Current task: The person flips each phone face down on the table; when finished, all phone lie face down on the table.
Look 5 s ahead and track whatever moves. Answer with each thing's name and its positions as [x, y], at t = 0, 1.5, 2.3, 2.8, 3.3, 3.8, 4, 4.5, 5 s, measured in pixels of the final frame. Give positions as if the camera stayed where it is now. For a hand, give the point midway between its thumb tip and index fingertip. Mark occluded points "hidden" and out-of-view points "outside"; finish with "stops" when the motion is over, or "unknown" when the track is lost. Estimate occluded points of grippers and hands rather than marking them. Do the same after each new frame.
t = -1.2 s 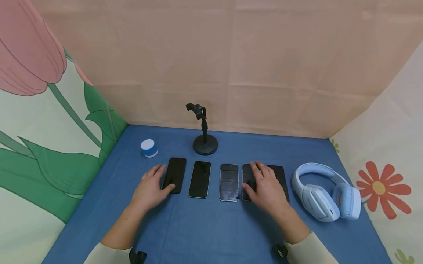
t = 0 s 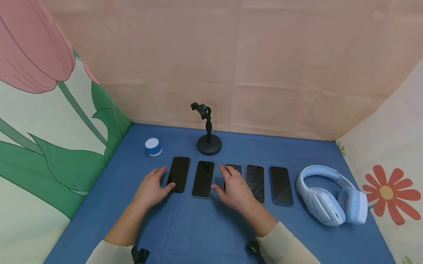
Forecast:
black phone: [178, 175] [178, 175] [179, 174] [178, 174] [177, 172] [179, 171] [181, 171] [185, 170] [187, 172]
left hand: [167, 175] [168, 177] [167, 177] [163, 175] [162, 171] [166, 171] [168, 170] [176, 171] [180, 173]
right hand: [212, 175] [186, 178] [181, 180] [180, 180] [178, 181] [178, 179] [178, 177] [182, 174] [185, 175]

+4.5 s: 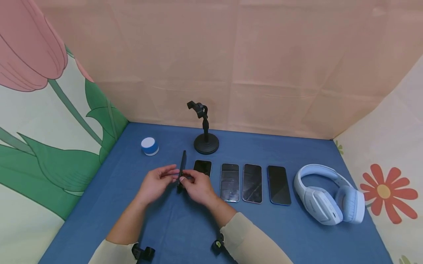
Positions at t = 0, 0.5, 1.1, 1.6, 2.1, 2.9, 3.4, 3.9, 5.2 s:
black phone: [182, 170] [184, 171] [185, 172] [184, 172] [180, 174] [176, 175] stops
left hand: [172, 171] [176, 173] [175, 176] [175, 176] [170, 177] [164, 177] [162, 177] [160, 176] [174, 175]
right hand: [178, 174] [182, 175] [184, 176] [184, 177] [183, 179] [178, 183] [178, 182] [178, 182] [194, 185]

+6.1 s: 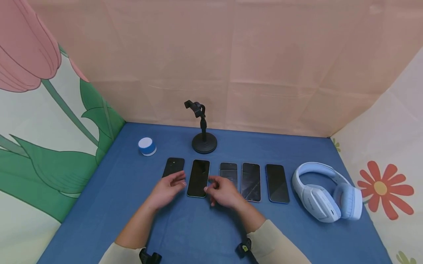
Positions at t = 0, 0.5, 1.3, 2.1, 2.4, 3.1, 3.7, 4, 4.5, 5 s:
phone with mint green back: [198, 178] [198, 178] [198, 178] [200, 176] [201, 175] [207, 174] stops
left hand: [183, 177] [185, 177] [182, 175] [184, 171] [186, 170] [196, 170] [200, 174] [200, 176] [198, 177] [195, 176]
right hand: [203, 183] [203, 185] [201, 186] [199, 184] [198, 183] [205, 178] [209, 178] [211, 178] stops

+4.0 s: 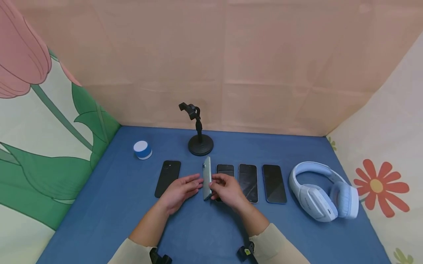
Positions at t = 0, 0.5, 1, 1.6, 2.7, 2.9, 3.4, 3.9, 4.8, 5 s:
phone with mint green back: [208, 177] [207, 178] [205, 179] [198, 180] [193, 180] stops
left hand: [196, 179] [194, 179] [191, 179] [184, 180] [179, 179] [179, 179] [180, 179] [186, 177] [200, 181] [202, 182]
right hand: [207, 180] [209, 181] [209, 183] [203, 184] [199, 186] [199, 186] [200, 186] [207, 185] [222, 185] [225, 186]

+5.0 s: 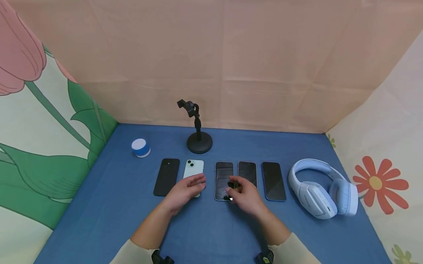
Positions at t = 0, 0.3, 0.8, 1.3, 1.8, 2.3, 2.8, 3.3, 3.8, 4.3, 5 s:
left hand: [202, 180] [205, 181] [209, 182] [210, 182] [208, 180] [206, 176] [206, 175] [209, 173] [211, 173] [214, 174] [212, 178]

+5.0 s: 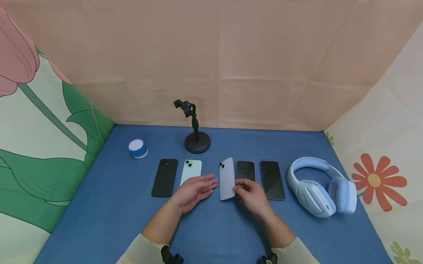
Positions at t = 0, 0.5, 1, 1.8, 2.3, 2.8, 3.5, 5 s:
phone with lavender back: [227, 179] [223, 179] [218, 179] stops
left hand: [210, 178] [208, 179] [202, 179] [201, 178] [204, 180] [213, 179] [225, 181] [234, 183]
right hand: [230, 186] [228, 188] [224, 187] [221, 186] [221, 187] [228, 188] [244, 184] [249, 183]

